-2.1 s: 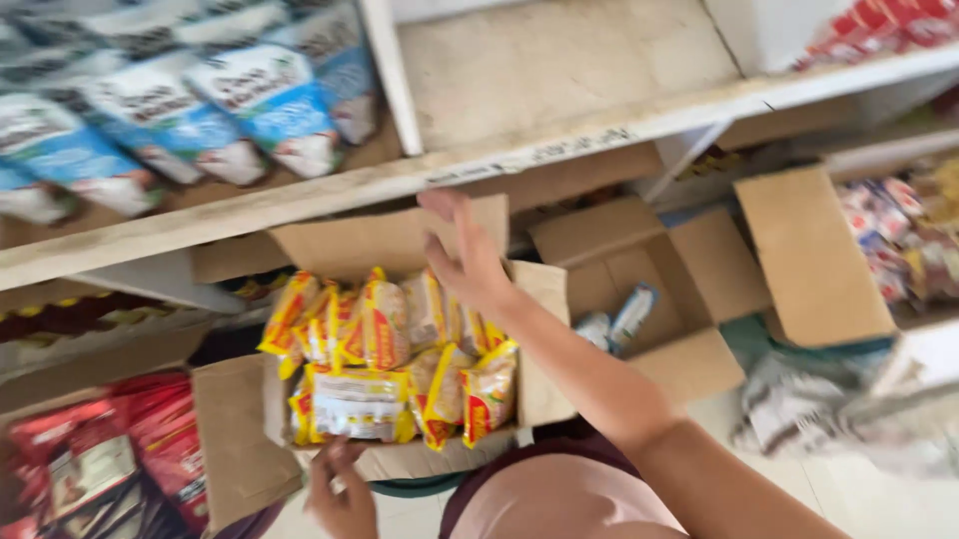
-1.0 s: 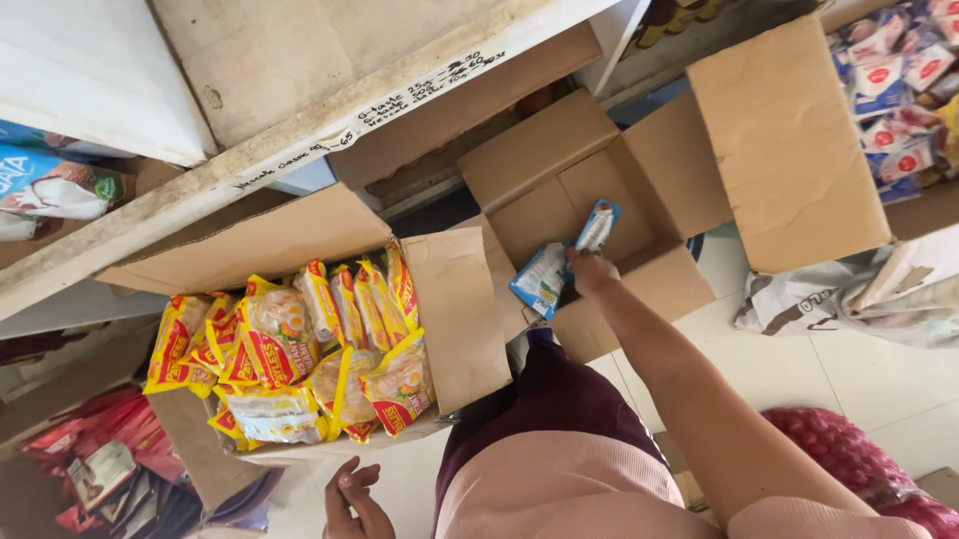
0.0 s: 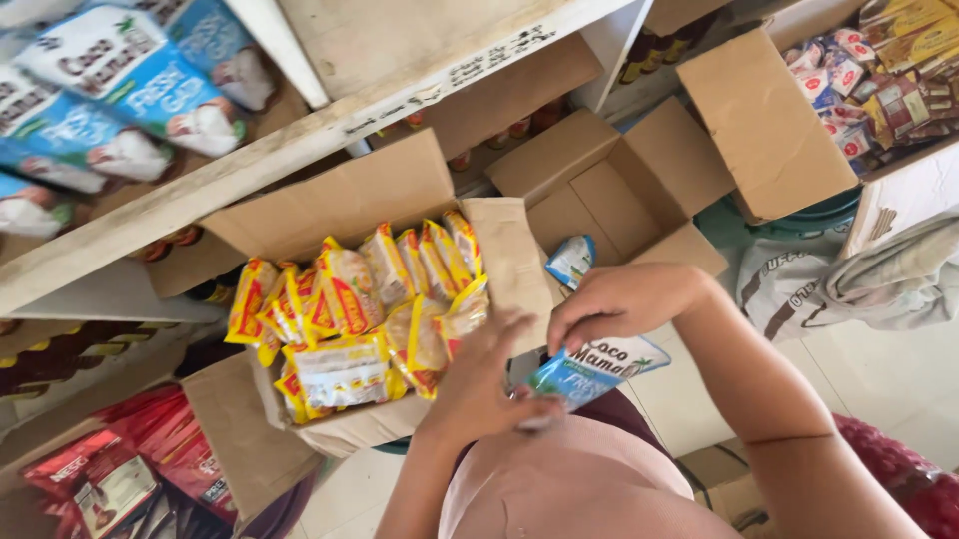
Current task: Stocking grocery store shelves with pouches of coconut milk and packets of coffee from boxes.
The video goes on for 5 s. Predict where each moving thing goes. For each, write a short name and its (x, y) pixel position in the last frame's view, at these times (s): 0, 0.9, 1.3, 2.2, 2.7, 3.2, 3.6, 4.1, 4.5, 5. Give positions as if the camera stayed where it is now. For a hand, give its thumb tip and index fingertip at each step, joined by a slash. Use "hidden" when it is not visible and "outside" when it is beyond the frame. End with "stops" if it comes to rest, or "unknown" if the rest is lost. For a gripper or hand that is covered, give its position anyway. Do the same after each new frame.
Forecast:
blue and white Coco Mama coconut milk pouch: (587, 374) (418, 371) (504, 313) (432, 322) (431, 331) (434, 348) (338, 334) (197, 133) (196, 91) (205, 84)
left hand: (556, 407)/(533, 330) (473, 413)/(462, 382) (522, 373)/(504, 341) (452, 393)/(451, 367) (448, 414)/(430, 363) (445, 405)/(432, 370) (370, 350)/(342, 319) (271, 174)/(231, 160) (271, 141)/(233, 142) (280, 139)/(217, 136)
right hand: (572, 345)/(556, 343) (420, 335)/(411, 326) (524, 251)/(508, 248) (436, 339)/(438, 311) (441, 347)/(439, 326) (452, 311)/(452, 291) (370, 294)/(363, 285) (166, 101)/(155, 89) (177, 44)/(157, 37) (191, 33)/(175, 24)

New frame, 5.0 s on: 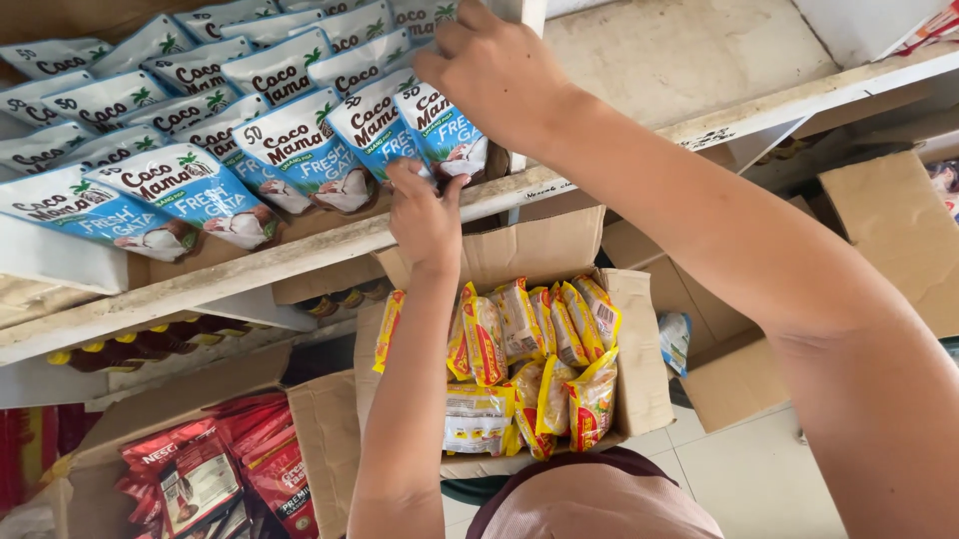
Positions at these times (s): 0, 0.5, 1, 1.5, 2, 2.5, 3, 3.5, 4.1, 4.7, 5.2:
blue and white Coco Mama coconut milk pouch: (674, 341) (674, 341) (674, 341) (674, 341) (674, 341) (674, 341) (684, 316) (681, 316) (726, 318) (572, 527) (594, 491)
left hand: (466, 180)/(416, 170) (455, 185)/(438, 186) (464, 184)/(424, 173) (439, 186)/(396, 176) (493, 196)/(483, 174) (463, 278)/(471, 252) (447, 469)/(441, 476) (484, 463)/(482, 466) (489, 479)/(479, 470) (557, 525)/(542, 488) (583, 537)/(566, 476)
right hand: (453, 83)/(442, 72) (439, 74)/(427, 64) (435, 78)/(416, 76) (432, 81)/(414, 80) (445, 77)/(420, 71) (531, 180)/(511, 156) (665, 355)/(676, 334) (663, 345)/(666, 329) (767, 327)/(741, 309) outside/(597, 472) (620, 457)/(606, 432)

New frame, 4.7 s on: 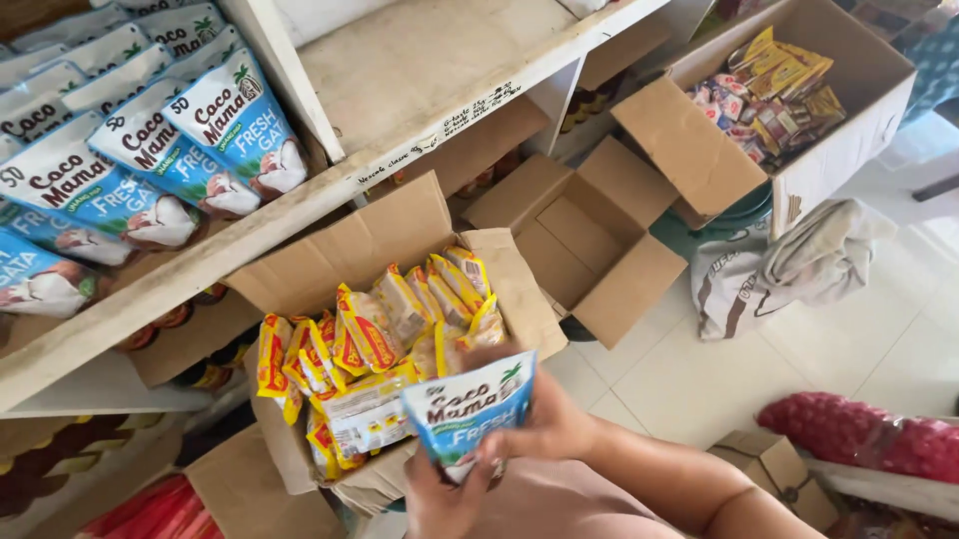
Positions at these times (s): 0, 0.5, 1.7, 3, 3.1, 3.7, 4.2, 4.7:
blue and white Coco Mama coconut milk pouch: (472, 418) (487, 384) (451, 386) (381, 363) (373, 365) (263, 362) (148, 282) (116, 273)
left hand: (488, 454)/(467, 430) (509, 448)/(481, 408) unknown
right hand: (481, 440)/(470, 359) (500, 355)/(488, 346) (459, 362)/(448, 359) (420, 397)/(404, 377) (414, 397)/(398, 380) (321, 373)/(312, 366) (211, 293)/(212, 279) (184, 272)/(191, 258)

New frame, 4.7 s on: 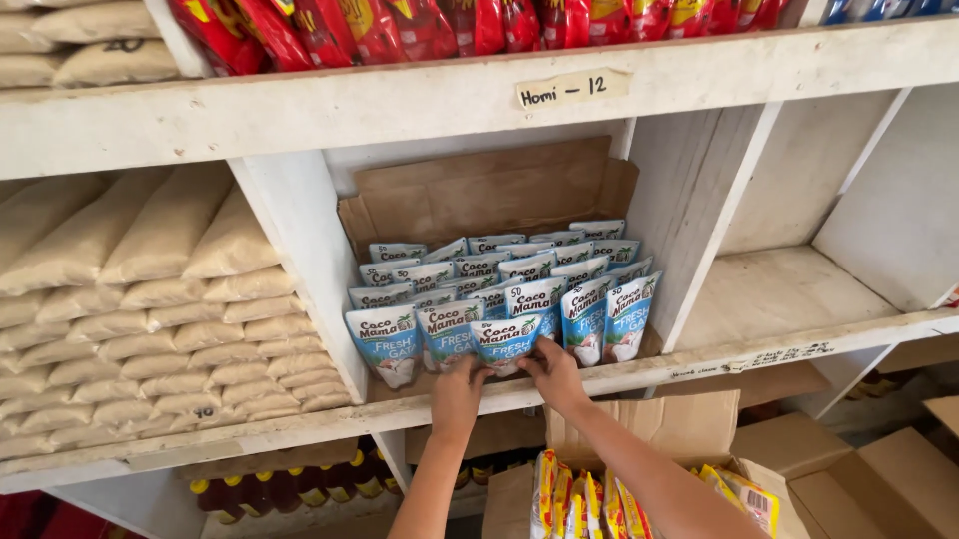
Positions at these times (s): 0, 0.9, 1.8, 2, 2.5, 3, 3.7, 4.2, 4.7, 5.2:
blue and white Coco Mama coconut milk pouch: (505, 346) (502, 338) (500, 336) (504, 322) stops
left hand: (489, 370)/(480, 366) (478, 372)/(476, 366) (485, 372)/(477, 374) (483, 372)/(476, 374) (503, 438)/(496, 432) outside outside outside (780, 518)/(774, 518) outside
right hand: (521, 362)/(530, 356) (529, 361)/(536, 349) (529, 367)/(532, 358) (550, 383)/(555, 372) outside outside outside outside outside outside

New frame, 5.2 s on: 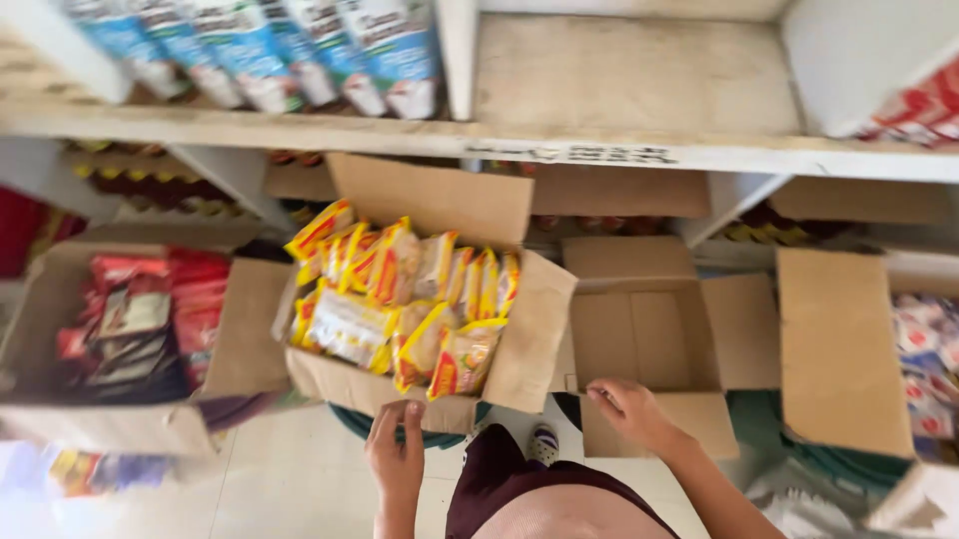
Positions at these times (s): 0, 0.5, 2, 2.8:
small open brown cardboard box: (644, 341) (644, 341) (644, 341) (665, 334)
red Great Taste coffee packet: (198, 337) (198, 337) (203, 340) (220, 343)
left hand: (413, 402)/(415, 403) (269, 453)/(277, 448) (207, 368)/(204, 374) (259, 380)/(224, 381)
right hand: (592, 396)/(591, 390) (480, 394)/(476, 385) (476, 358)/(478, 351) (619, 415)/(617, 392)

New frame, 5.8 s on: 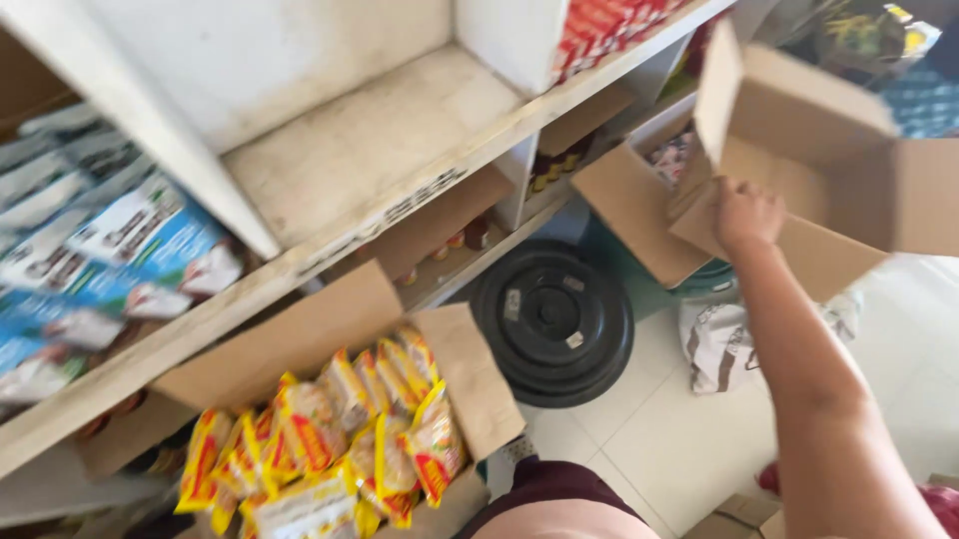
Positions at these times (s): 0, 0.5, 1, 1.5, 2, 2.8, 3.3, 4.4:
small open brown cardboard box: (794, 168) (793, 125) (710, 149) (710, 149) (710, 149) hidden hidden hidden
red Great Taste coffee packet: hidden hidden (231, 538) (344, 485) (359, 520) (417, 421) (441, 391) (404, 322)
right hand: (721, 201)/(721, 182) (706, 163)/(712, 130) (582, 275)/(588, 255) (397, 525)/(389, 493) (392, 530)/(382, 509) (448, 412)/(437, 403) (446, 350)/(434, 339) (453, 349)/(432, 322)

